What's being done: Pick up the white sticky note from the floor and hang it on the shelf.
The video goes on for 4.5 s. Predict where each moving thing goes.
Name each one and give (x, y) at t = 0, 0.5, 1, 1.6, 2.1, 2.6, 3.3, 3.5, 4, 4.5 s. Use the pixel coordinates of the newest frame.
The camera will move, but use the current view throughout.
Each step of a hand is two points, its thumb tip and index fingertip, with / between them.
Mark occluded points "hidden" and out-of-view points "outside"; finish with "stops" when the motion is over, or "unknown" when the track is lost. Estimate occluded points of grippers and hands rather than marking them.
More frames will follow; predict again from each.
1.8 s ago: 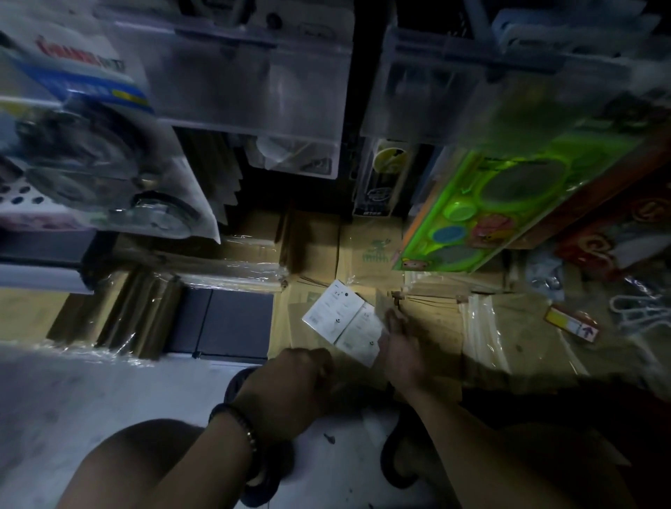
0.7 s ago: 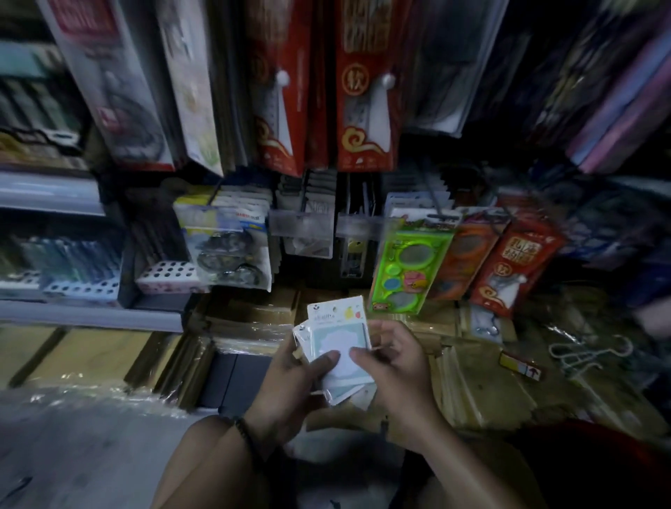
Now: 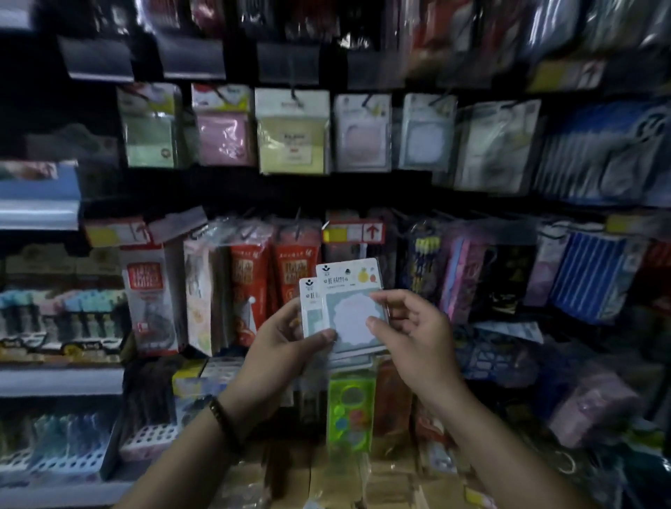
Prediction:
white and teal sticky note pack: (354, 310) (441, 187) (451, 124) (446, 125) (430, 131) hidden hidden hidden hidden hidden
white and teal sticky note pack: (313, 315) (369, 191) (391, 140) (391, 142) (399, 142) (433, 138) (455, 111) (452, 115) (432, 126) (428, 129)
left hand: (330, 336)/(329, 302) (355, 194)/(357, 179) (378, 138)/(377, 121) (376, 141)/(378, 127) (384, 141)/(387, 127) (419, 138)/(416, 124) (432, 138)/(430, 91) (439, 144)/(426, 96) (426, 166)/(426, 141) (341, 316)/(347, 317)
right hand: (369, 319)/(372, 297) (464, 195)/(463, 162) (468, 142)/(476, 101) (467, 136)/(469, 104) (435, 145)/(448, 98) (450, 146)/(476, 105) (466, 127)/(473, 98) (464, 130)/(470, 102) (430, 140)/(445, 94) (420, 242)/(418, 237)

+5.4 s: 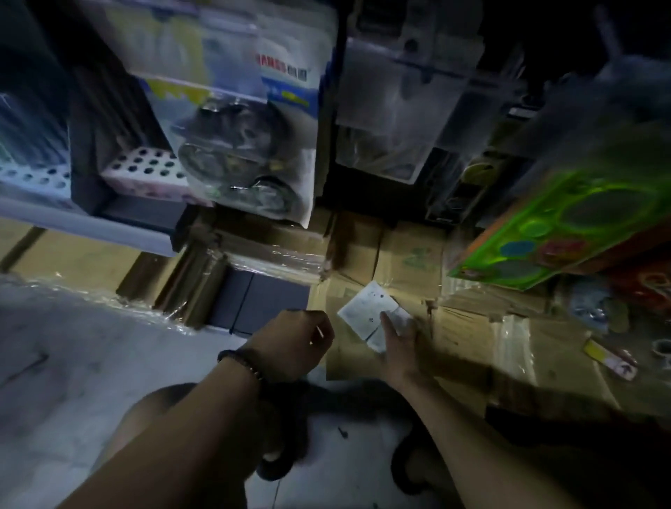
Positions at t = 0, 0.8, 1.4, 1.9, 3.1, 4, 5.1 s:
white and teal sticky note pack: (389, 330) (399, 324) (377, 277) (430, 294) hidden hidden hidden
white and teal sticky note pack: (366, 309) (366, 309) (357, 321) (338, 299) hidden hidden hidden
left hand: (328, 335)/(331, 336) (339, 346)/(342, 341) (365, 316)/(347, 336) (338, 328)/(328, 311) unknown
right hand: (372, 351)/(385, 310) (383, 337)/(382, 308) (403, 304)/(387, 302) (477, 319)/(446, 342) unknown

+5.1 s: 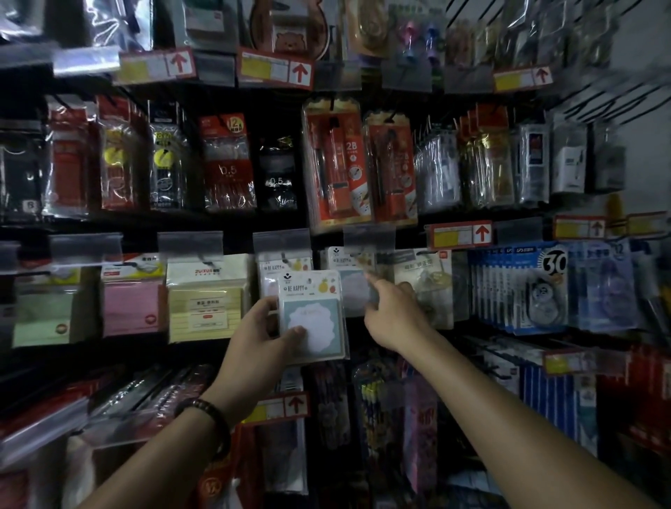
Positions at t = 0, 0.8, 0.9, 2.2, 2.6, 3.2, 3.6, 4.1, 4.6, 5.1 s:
white and teal sticky note pack: (312, 316) (365, 277) (363, 282) (342, 277) stops
white and pale pink sticky note packs: (281, 268) (281, 268) (281, 268) (287, 284) stops
yellow sticky note packs: (208, 298) (208, 298) (208, 298) (208, 298) (208, 298) (208, 298) (209, 298) (222, 291) stops
bright pink sticky note packs: (132, 295) (132, 295) (132, 295) (132, 295) (132, 295) (132, 295) (131, 295) (146, 290) (163, 286) (154, 290)
left hand: (301, 327)/(299, 303) (349, 310)/(346, 256) (352, 312)/(341, 260) (332, 339)/(305, 277) (332, 336)/(307, 278) (206, 374)/(210, 337) (152, 368)/(141, 295) (176, 350)/(165, 284) (188, 342)/(184, 289) (95, 352)/(85, 323)
right hand: (370, 304)/(367, 263) (378, 296)/(381, 250) (379, 298)/(380, 255) (338, 318)/(331, 266) (344, 319)/(329, 269) (258, 335)/(246, 293) (175, 359)/(167, 291) (203, 334)/(188, 281) (216, 345)/(191, 286) (201, 348)/(188, 284)

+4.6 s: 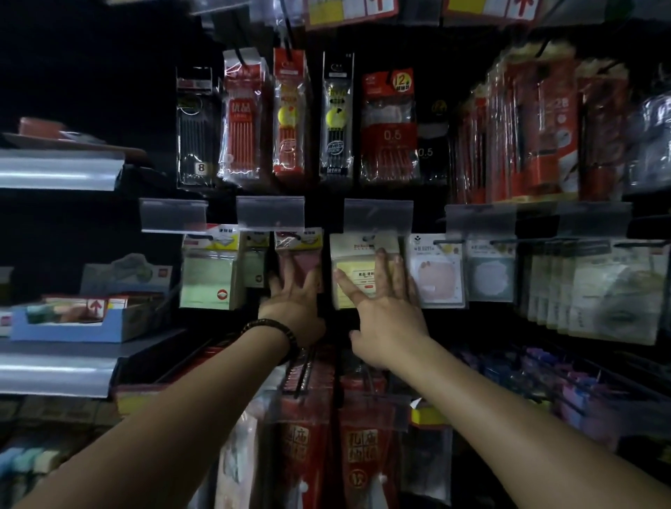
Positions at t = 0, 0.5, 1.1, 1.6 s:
green sticky note packs: (211, 269) (211, 268) (229, 262) (236, 260)
left hand: (324, 321)/(319, 265) (261, 322)/(250, 292) (243, 319)/(244, 255) (259, 311)/(248, 270)
right hand: (359, 329)/(340, 263) (348, 330)/(338, 260) (331, 331)/(336, 263) (335, 333)/(336, 263)

